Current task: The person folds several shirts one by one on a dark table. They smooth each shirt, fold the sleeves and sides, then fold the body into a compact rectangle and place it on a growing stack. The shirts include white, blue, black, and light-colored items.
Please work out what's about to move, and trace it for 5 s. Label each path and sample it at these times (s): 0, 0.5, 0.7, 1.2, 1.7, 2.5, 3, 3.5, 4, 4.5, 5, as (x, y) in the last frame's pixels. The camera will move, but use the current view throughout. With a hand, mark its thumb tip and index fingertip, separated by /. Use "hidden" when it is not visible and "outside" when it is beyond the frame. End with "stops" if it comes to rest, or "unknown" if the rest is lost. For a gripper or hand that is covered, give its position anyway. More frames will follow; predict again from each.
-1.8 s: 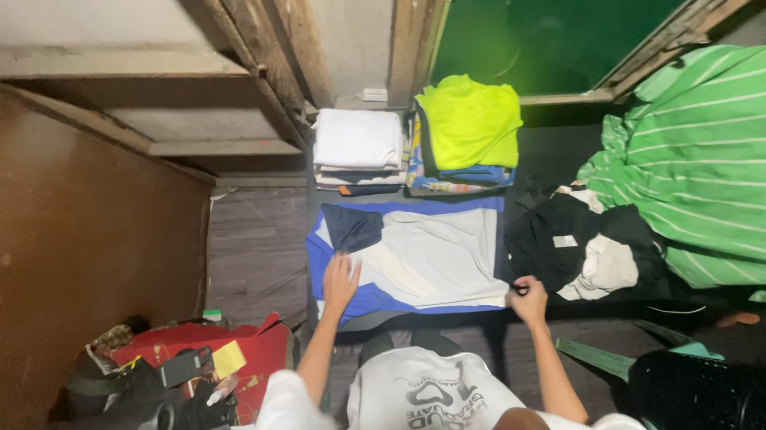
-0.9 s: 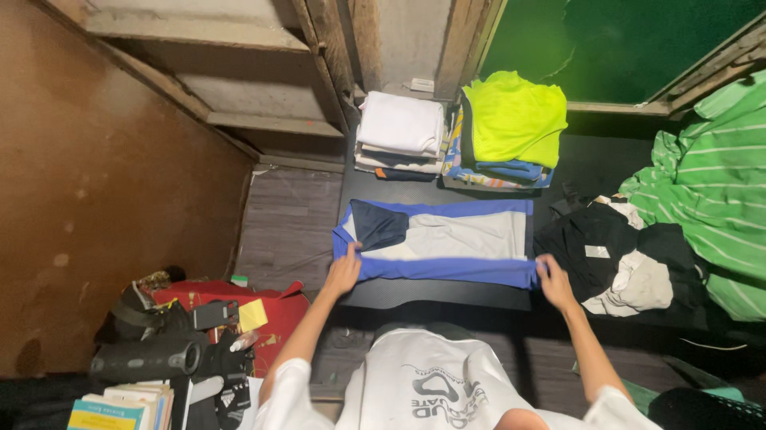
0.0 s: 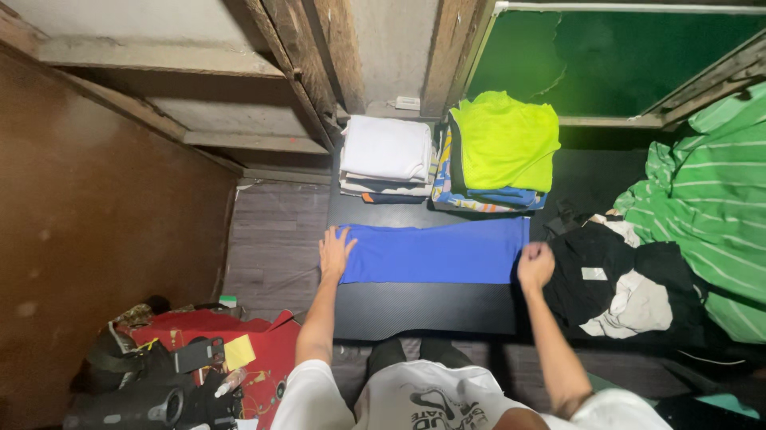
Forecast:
blue and white shirt: (433, 253) (427, 248) (429, 249) (391, 244) (384, 241) (383, 249) (388, 263) (393, 265) (401, 258) (397, 280) (401, 281)
left hand: (358, 238)/(348, 224) (330, 247)/(312, 255) (332, 250)/(318, 254) (329, 245)/(325, 244) (358, 244)/(332, 240) (336, 246)/(318, 245) (364, 260)/(356, 267) (371, 254)/(372, 260) (370, 259)/(376, 263) (382, 269)/(363, 252) (381, 259)/(374, 251)
right hand: (526, 239)/(532, 248) (510, 260)/(531, 275) (516, 258)/(532, 259) (350, 261)/(345, 247) (409, 241)/(437, 234) (417, 233)/(421, 213) (392, 253)/(399, 249) (399, 251)/(397, 254) (416, 268)/(419, 268) (412, 271)/(427, 270) (411, 272)/(428, 266)

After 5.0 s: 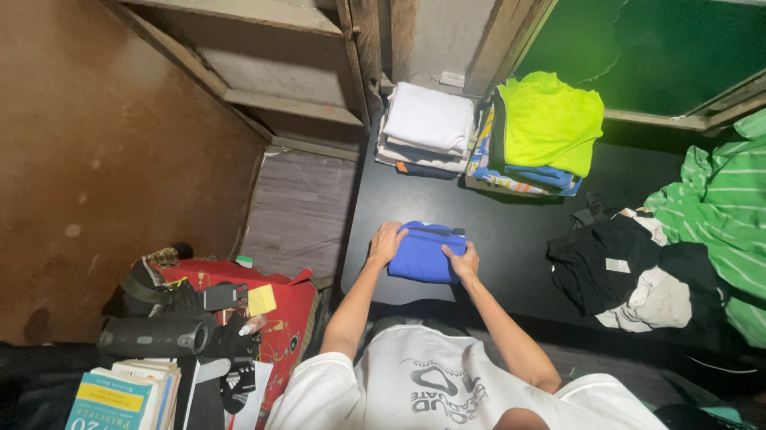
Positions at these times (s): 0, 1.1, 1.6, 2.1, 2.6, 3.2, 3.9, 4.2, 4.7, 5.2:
blue and white shirt: (426, 253) (435, 111) (441, 116) (443, 120) (433, 116) stops
black shirt: (600, 263) (600, 263) (600, 263) (621, 254) (674, 233) (685, 153) (534, 143) (514, 144) (529, 127) (454, 244)
left hand: (411, 229)/(404, 220) (409, 85)/(395, 82) (447, 112)/(441, 87) (462, 101)/(448, 76) (618, 194)/(607, 185) (678, 198)/(678, 172) outside/(473, 4) (467, 45)/(449, 35) outside (368, 294)/(378, 283)
right hand: (439, 244)/(455, 241) (459, 95)/(487, 91) (442, 111)/(453, 93) (617, 207)/(612, 212) (754, 243)/(741, 243) outside (651, 156)/(685, 136) (695, 171)/(723, 131) outside (561, 342)/(550, 316)

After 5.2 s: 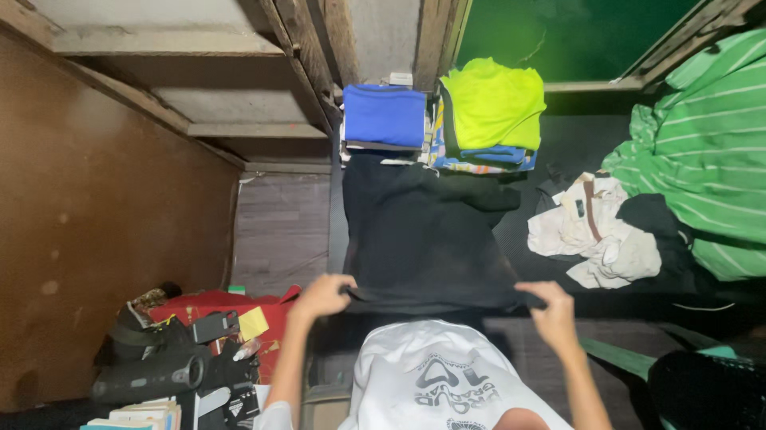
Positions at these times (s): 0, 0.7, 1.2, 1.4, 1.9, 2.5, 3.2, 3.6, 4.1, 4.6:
black shirt: (427, 236) (430, 264) (433, 259) (430, 257) (425, 256) (428, 257) (429, 258) (432, 260) (427, 256) (416, 254)
left hand: (346, 297)/(355, 286) (432, 229)/(429, 213) (500, 216)/(500, 202) (506, 196)/(506, 191) (511, 209)/(513, 187) (532, 230)/(526, 211) (494, 211)/(484, 211) (480, 223)/(470, 220) (505, 180)/(506, 175) (507, 215)/(511, 196)
right hand: (536, 309)/(521, 286) (509, 341)/(500, 340) (500, 333)/(512, 326) (492, 339)/(487, 336) (493, 354)/(489, 336) (497, 348)/(492, 336) (503, 344)/(500, 331) (506, 343)/(502, 335) (508, 334)/(505, 340) (492, 350)/(494, 336)

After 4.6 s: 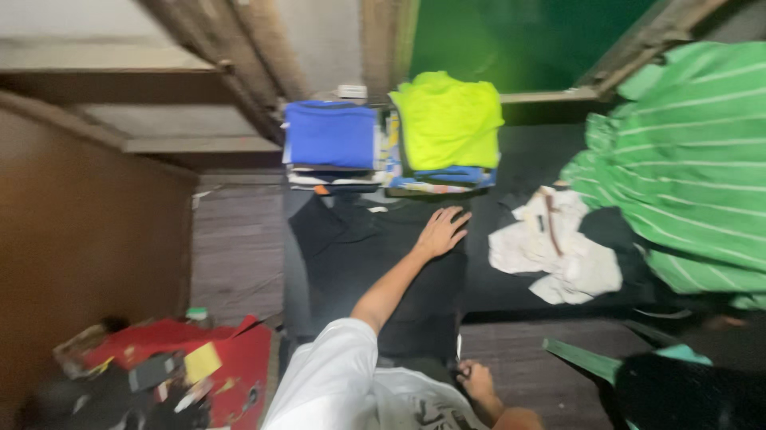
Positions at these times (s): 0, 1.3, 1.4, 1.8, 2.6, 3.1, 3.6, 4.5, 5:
black shirt: (375, 275) (368, 263) (362, 262) (362, 267) (362, 270) (361, 271) (365, 273) (372, 263) (360, 261)
left hand: (466, 232)/(469, 213) (256, 221)/(258, 215) (257, 220)/(253, 214) (323, 251)/(328, 245) (305, 268)/(296, 256) (306, 265)/(293, 252) (307, 263)/(293, 264) (461, 221)/(467, 206) (446, 210)/(437, 202)
right hand: (454, 371)/(456, 357) (297, 218)/(298, 191) (293, 202)/(300, 193) (291, 220)/(298, 208) (312, 196)/(322, 198) (310, 208)/(318, 199) (304, 209)/(308, 207) (437, 292)/(457, 286) (409, 311)/(419, 297)

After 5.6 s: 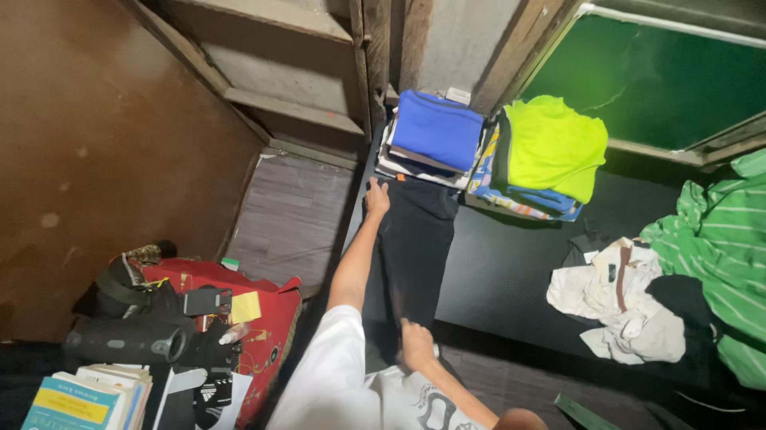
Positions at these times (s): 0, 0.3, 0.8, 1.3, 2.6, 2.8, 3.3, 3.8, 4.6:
black shirt: (415, 253) (410, 255) (408, 253) (432, 262) (462, 255) (464, 257) (465, 258) (463, 257) (458, 256)
left hand: (388, 177)/(376, 171) (391, 178)/(381, 169) (401, 196)/(380, 177) (377, 201)/(362, 188) (425, 287)/(424, 255) (406, 287)/(422, 264) (433, 316)/(445, 294) (453, 245)/(454, 220) (374, 264)/(347, 260)
right hand: (403, 344)/(404, 322) (378, 342)/(377, 317) (397, 317)/(419, 309) (483, 303)/(498, 296) (556, 283)/(555, 290) (563, 292)/(572, 296) (473, 291)/(483, 266) (449, 243)/(460, 219) (547, 298)/(573, 310)

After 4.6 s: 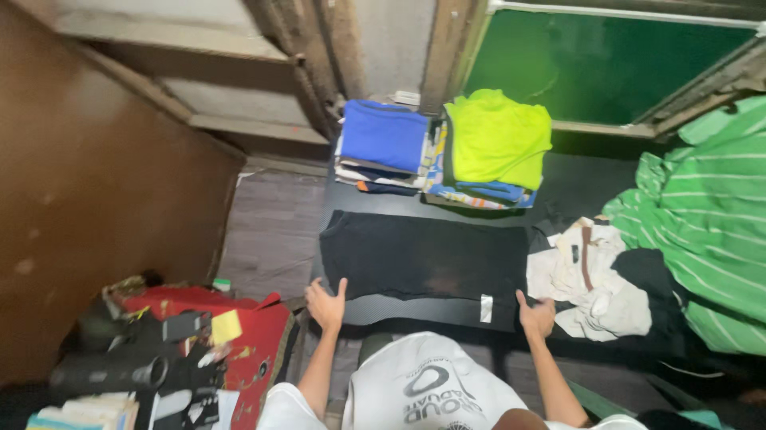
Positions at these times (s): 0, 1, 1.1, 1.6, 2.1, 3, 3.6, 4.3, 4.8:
black shirt: (425, 258) (377, 253) (374, 255) (378, 258) (368, 268) (366, 266) (379, 269) (380, 277) (389, 201)
left hand: (344, 277)/(318, 277) (341, 275)/(340, 274) (332, 271)/(335, 273) (358, 286)/(328, 275) (317, 268)/(296, 264) (333, 258)/(326, 259) (347, 274)/(342, 273) (365, 259)/(333, 259) (352, 164)/(336, 154)
right hand: (516, 287)/(543, 295) (336, 286)/(337, 276) (335, 299)/(336, 286) (406, 280)/(413, 282) (421, 302)/(426, 297) (391, 248)/(396, 246) (409, 287)/(414, 283) (399, 270)/(426, 271) (432, 190)/(434, 184)

